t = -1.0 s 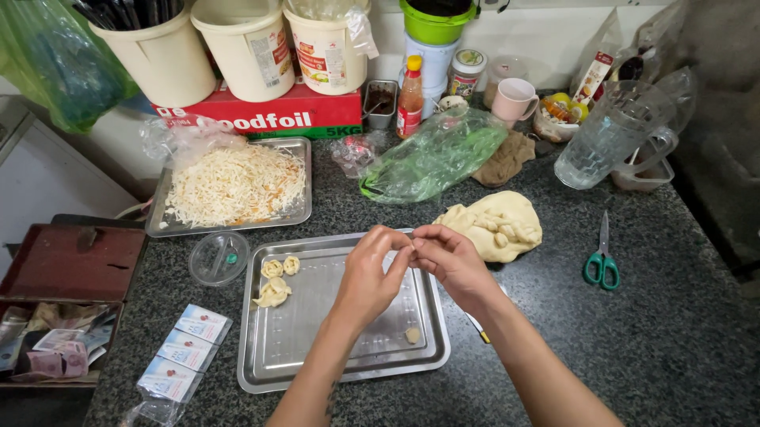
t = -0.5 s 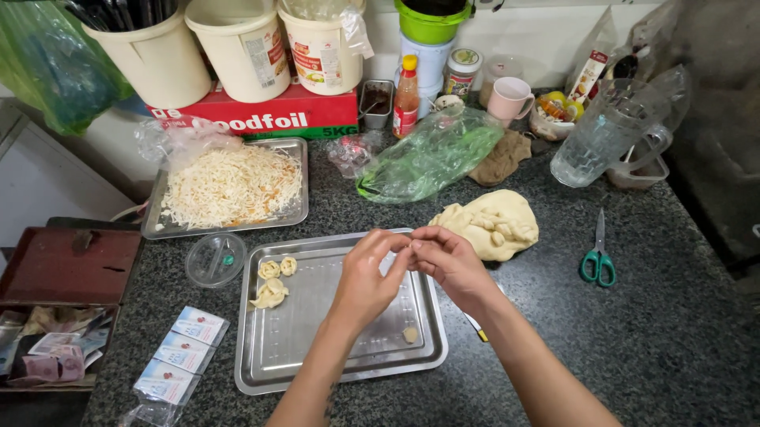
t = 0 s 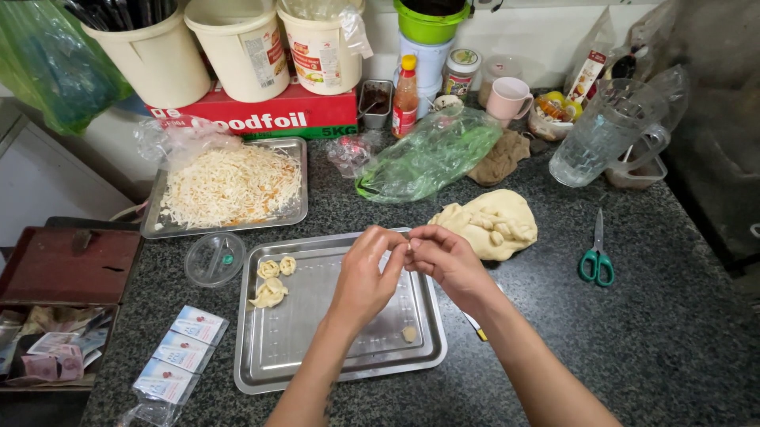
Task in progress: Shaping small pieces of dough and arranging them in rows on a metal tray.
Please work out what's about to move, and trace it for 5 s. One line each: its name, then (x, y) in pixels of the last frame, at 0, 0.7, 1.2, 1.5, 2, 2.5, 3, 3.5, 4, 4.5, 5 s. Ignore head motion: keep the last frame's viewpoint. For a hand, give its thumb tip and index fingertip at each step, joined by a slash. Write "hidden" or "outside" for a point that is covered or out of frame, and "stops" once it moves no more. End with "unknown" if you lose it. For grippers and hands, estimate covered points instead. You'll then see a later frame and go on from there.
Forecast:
left hand: (405, 246)/(408, 246) (403, 247)/(409, 242) (403, 247)/(410, 245) (403, 247)/(407, 246) (405, 247)/(406, 248) (403, 249)/(406, 250) (402, 248)/(407, 248) (403, 250)/(408, 248) (400, 248)/(408, 248) (402, 257)/(406, 251) (377, 249)/(379, 247)
right hand: (411, 241)/(408, 232) (411, 242)/(407, 233) (411, 241)/(408, 233) (414, 239)/(407, 233) (415, 238)/(408, 233) (413, 241)/(408, 235) (412, 241)/(408, 235) (409, 245)/(408, 235) (408, 245)/(406, 235) (408, 249)/(404, 239) (397, 248)/(395, 244)

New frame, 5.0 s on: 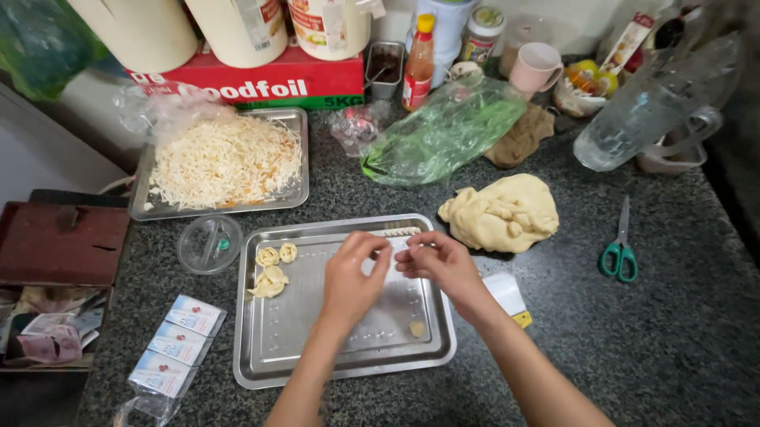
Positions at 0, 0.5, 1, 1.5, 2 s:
left hand: (389, 250)/(391, 247) (379, 228)/(380, 224) (384, 225)/(384, 222) (381, 224)/(385, 219) (371, 236)/(375, 230)
right hand: (411, 247)/(408, 241) (439, 234)/(437, 226) (439, 230)/(435, 227) (438, 229)/(435, 225) (469, 239)/(467, 233)

